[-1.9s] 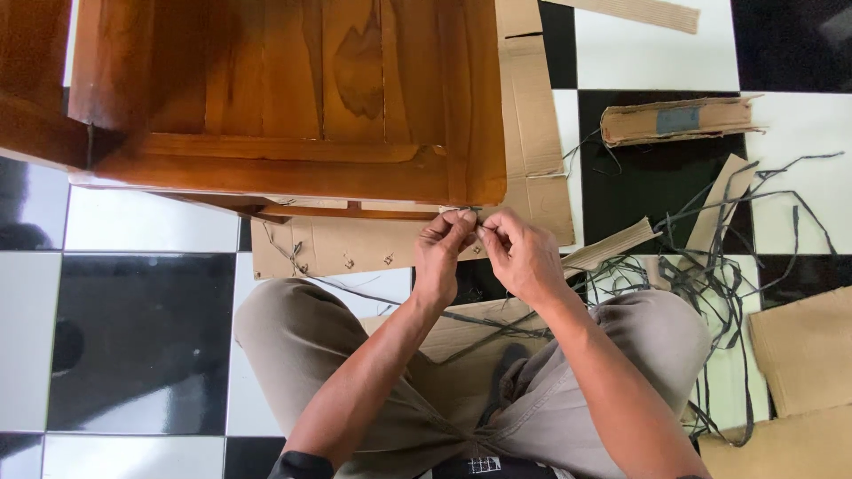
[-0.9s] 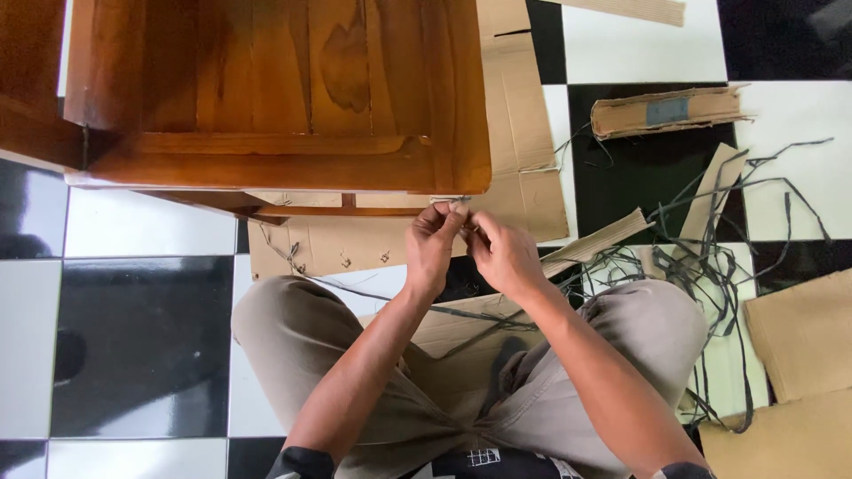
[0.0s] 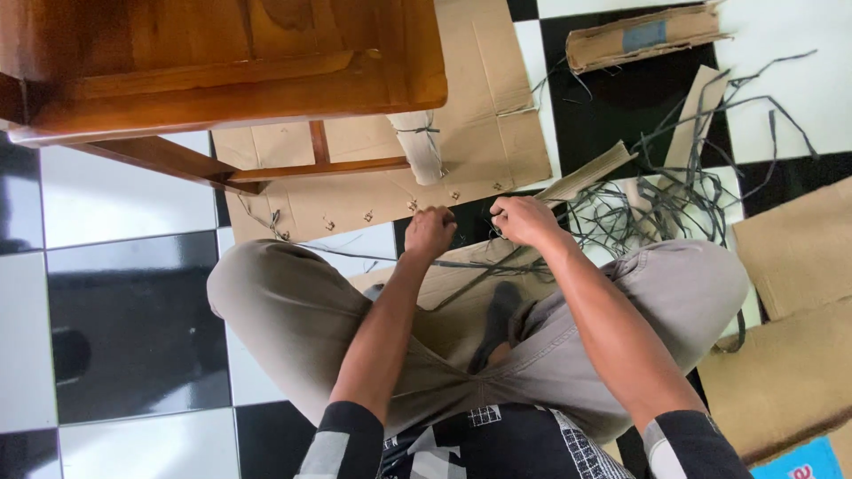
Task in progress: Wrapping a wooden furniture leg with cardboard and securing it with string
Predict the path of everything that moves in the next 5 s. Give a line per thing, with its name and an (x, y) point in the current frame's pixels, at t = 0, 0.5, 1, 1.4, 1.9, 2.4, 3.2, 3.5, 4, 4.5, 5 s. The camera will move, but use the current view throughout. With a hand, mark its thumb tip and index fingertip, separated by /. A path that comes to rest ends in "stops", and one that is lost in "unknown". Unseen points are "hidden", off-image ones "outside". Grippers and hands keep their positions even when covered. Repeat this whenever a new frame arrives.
dark string piece: hidden (515, 237) (523, 232) (557, 206) (569, 195) (517, 192) (473, 57) (455, 76) (426, 105) (398, 134) (451, 138)
left hand: (452, 227)/(451, 221) (498, 249)/(498, 243) (500, 230)/(509, 214) (537, 224)/(541, 213) (542, 212)/(543, 200) (505, 187)/(504, 194) (412, 121)/(399, 131) (404, 123)/(398, 127) (394, 149)/(383, 149) (388, 152)/(387, 151) (412, 171)/(414, 175)
right hand: (501, 217)/(497, 218) (536, 244)/(534, 248) (540, 234)/(536, 235) (567, 206)/(567, 198) (595, 180)/(596, 177) (528, 200)/(526, 202) (495, 61)/(501, 63) (455, 100)/(454, 105) (449, 109)/(459, 118) (451, 122)/(460, 121) (453, 144)/(457, 149)

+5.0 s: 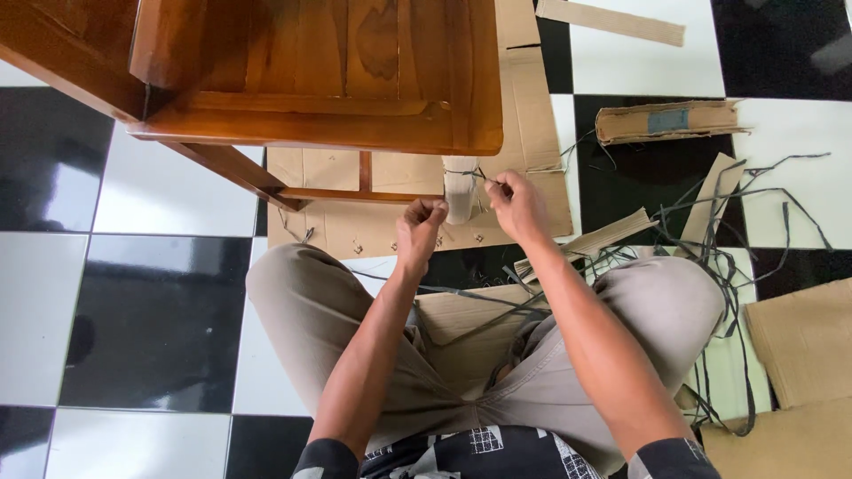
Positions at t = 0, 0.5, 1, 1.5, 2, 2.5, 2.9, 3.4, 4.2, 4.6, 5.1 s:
dark string piece: (485, 180) (465, 204) (466, 206) (465, 201) (471, 201) (470, 200) (470, 201) (465, 199) stops
left hand: (445, 204)/(447, 207) (464, 213)/(461, 214) (476, 212)/(471, 215) (475, 214)/(471, 216) (480, 221)/(480, 216) (470, 207)/(470, 210) (468, 207)/(467, 211) (464, 208)/(467, 215) (445, 196)/(461, 193) (447, 193)/(460, 190) (471, 207)/(466, 203)
right hand: (485, 186)/(488, 190) (477, 215)/(474, 219) (465, 233)/(461, 233) (468, 204)/(470, 198) (470, 201)/(464, 199) (485, 208)/(486, 211) (479, 221)/(477, 204) (474, 205)/(469, 205) (471, 198)/(473, 202) stops

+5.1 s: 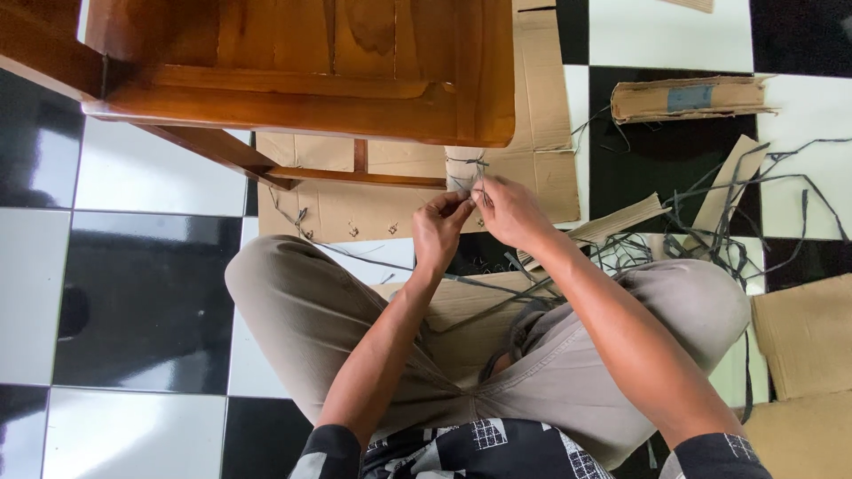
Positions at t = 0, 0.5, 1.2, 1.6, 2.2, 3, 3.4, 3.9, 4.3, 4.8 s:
left hand: (473, 203)/(467, 198) (455, 192)/(452, 196) (461, 204)/(475, 201) (462, 203)/(469, 201) (457, 200)/(466, 194) (477, 203)/(479, 197) (481, 211)/(486, 209) (476, 215)/(483, 206) (473, 205)/(477, 198) (465, 189)/(467, 195)
right hand: (476, 196)/(478, 195) (489, 179)/(491, 175) (492, 178)/(491, 181) (494, 181)/(489, 180) (495, 173)/(498, 178) (494, 211)/(492, 205) (471, 196)/(480, 192) (480, 191)/(476, 188) stops

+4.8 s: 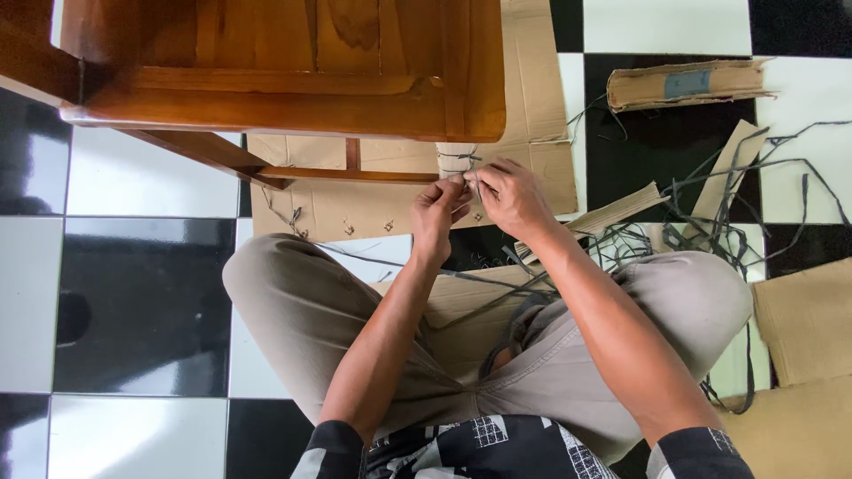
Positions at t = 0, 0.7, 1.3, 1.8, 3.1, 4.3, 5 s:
left hand: (458, 181)/(462, 187) (462, 179)/(464, 185) (461, 181)/(464, 186) (462, 185)/(464, 181) (448, 178)/(455, 177) (468, 224)/(467, 219) (521, 243)/(516, 237)
right hand: (473, 182)/(471, 183) (478, 175)/(475, 174) (475, 180)/(469, 177) (471, 182)/(468, 177) (495, 170)/(496, 167) (523, 200)/(521, 197) (557, 283)/(555, 282)

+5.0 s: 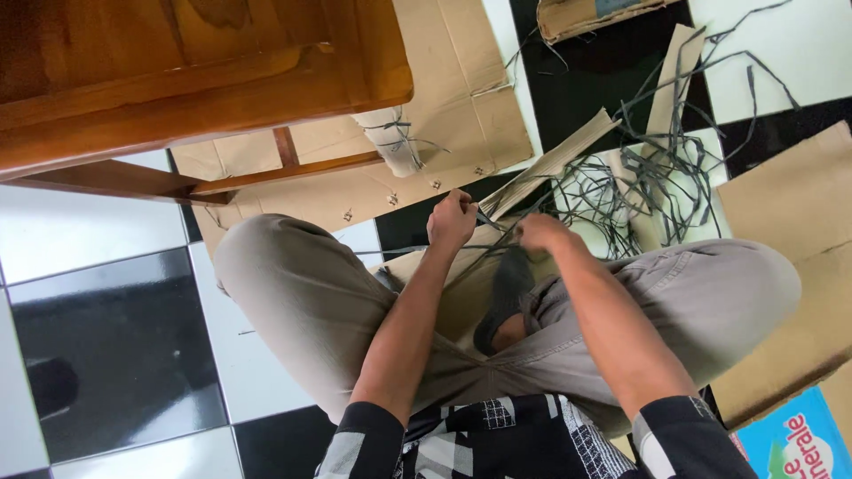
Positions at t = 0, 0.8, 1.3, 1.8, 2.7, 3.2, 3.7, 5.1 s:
dark string piece: (493, 222) (513, 185) (518, 170) (516, 182) (473, 179) (421, 188) (401, 105) (374, 136)
left hand: (472, 208)/(467, 202) (474, 207)/(474, 201) (485, 200)/(487, 198) (487, 170)/(500, 165) (477, 184)/(476, 186) (399, 184)/(400, 190) (355, 122)/(345, 109) (365, 156)/(361, 159)
right hand: (520, 238)/(519, 238) (548, 222)/(553, 222) (559, 139)/(546, 149) (516, 196)/(518, 212) (482, 161)/(470, 180) (434, 189)/(439, 189) (412, 104)/(417, 102) (423, 136)/(429, 132)

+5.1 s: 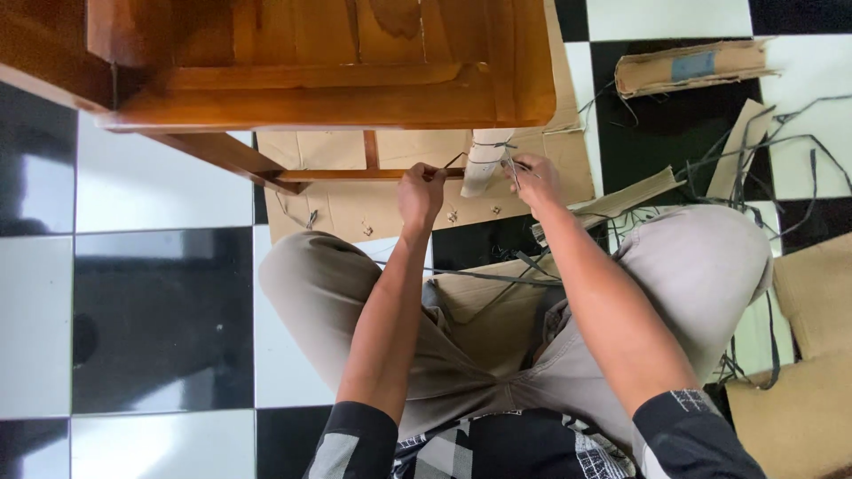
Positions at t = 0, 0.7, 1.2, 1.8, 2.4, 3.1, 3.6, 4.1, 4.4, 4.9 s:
dark string piece: (457, 158) (476, 198) (475, 196) (473, 193) (477, 201) (474, 193) (473, 190) (471, 193) (476, 195) (475, 182)
left hand: (446, 175)/(441, 177) (462, 193)/(461, 193) (476, 198)/(473, 199) (478, 204)/(477, 208) (476, 209)/(473, 210) (473, 194)/(470, 203) (472, 201)/(472, 195) (470, 206)/(469, 190) (475, 201)/(473, 200) (463, 192)/(457, 198)
right hand: (502, 166)/(507, 163) (490, 196)/(487, 200) (478, 217)/(472, 215) (476, 193)/(474, 184) (493, 204)/(483, 204) (485, 202)/(483, 201) (487, 195)/(481, 195) (485, 202)/(476, 200) (490, 204)/(479, 199) (499, 178)/(504, 178)

